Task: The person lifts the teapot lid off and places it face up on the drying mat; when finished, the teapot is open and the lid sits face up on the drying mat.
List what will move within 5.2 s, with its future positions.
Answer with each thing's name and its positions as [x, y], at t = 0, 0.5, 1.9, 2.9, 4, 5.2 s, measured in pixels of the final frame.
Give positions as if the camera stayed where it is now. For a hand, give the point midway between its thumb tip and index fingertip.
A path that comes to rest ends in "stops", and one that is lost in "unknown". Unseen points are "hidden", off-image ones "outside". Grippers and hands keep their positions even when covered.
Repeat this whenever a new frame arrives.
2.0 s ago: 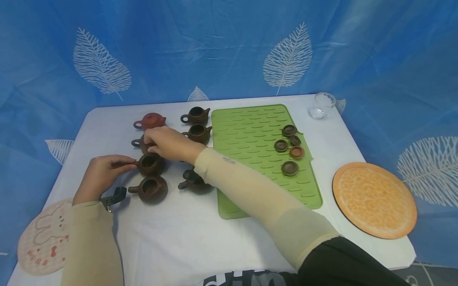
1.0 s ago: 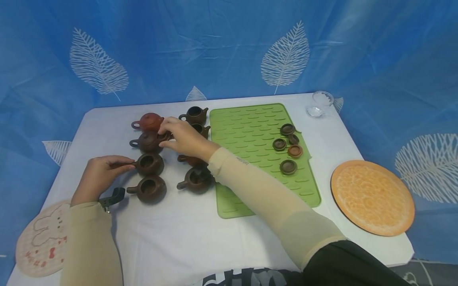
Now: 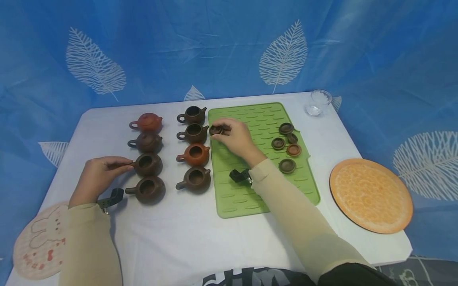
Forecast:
small dark brown teapot lid: [217, 130] [249, 127] [268, 148] [265, 158] [265, 158] hidden
left hand: [132, 168] [132, 168] [132, 168] [132, 168] [132, 168] [125, 150]
right hand: [214, 131] [247, 126] [266, 147] [263, 159] [262, 155] [206, 135]

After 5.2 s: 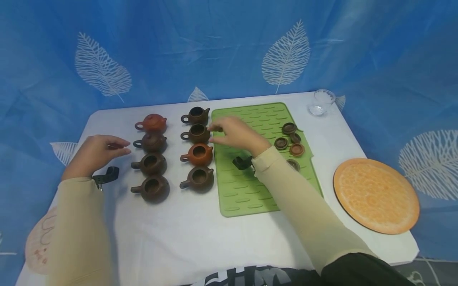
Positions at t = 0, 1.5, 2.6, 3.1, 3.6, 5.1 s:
brown clay teapot lid: [153, 138] hidden hidden [149, 133] [150, 129] [158, 127]
left hand: [130, 150] [140, 144] stops
right hand: [209, 135] [146, 136] [147, 137] [148, 132] [144, 127] [154, 129]

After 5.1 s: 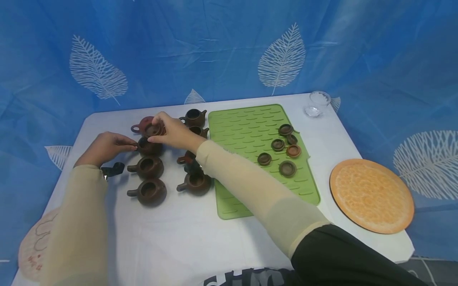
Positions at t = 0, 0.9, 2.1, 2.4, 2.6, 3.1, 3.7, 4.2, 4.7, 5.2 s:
brown clay teapot lid: [155, 130] [159, 121] [242, 115] [254, 116] [260, 121] [262, 135] [259, 137] stops
right hand: [151, 131] [156, 121] [241, 114] [254, 115] [259, 119] [261, 135] stops

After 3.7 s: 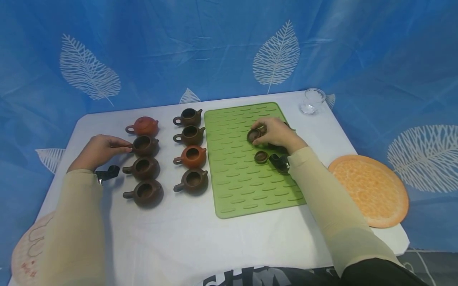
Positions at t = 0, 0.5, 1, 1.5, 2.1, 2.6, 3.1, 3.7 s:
left hand: [131, 150] [131, 150] [131, 150] [129, 146] [124, 132] [125, 129] [130, 130] [132, 131]
right hand: [253, 135] [254, 135] [255, 134] [254, 133] [251, 128] [221, 116] [168, 108] [144, 121]

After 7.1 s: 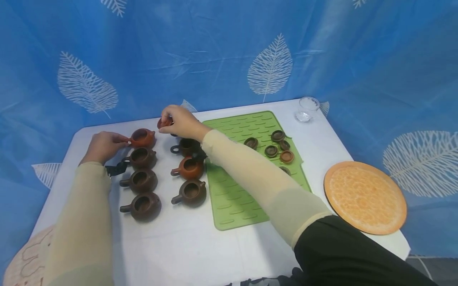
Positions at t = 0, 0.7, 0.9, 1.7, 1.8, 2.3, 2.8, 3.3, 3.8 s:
red clay teapot lid: [165, 123] [211, 111] [222, 111] [248, 123] [250, 123] [258, 127] [260, 128] [255, 129] [256, 130]
right hand: [162, 126] [210, 109] [221, 109] [247, 122] [248, 123] [257, 126] [258, 127] [254, 128] [254, 129]

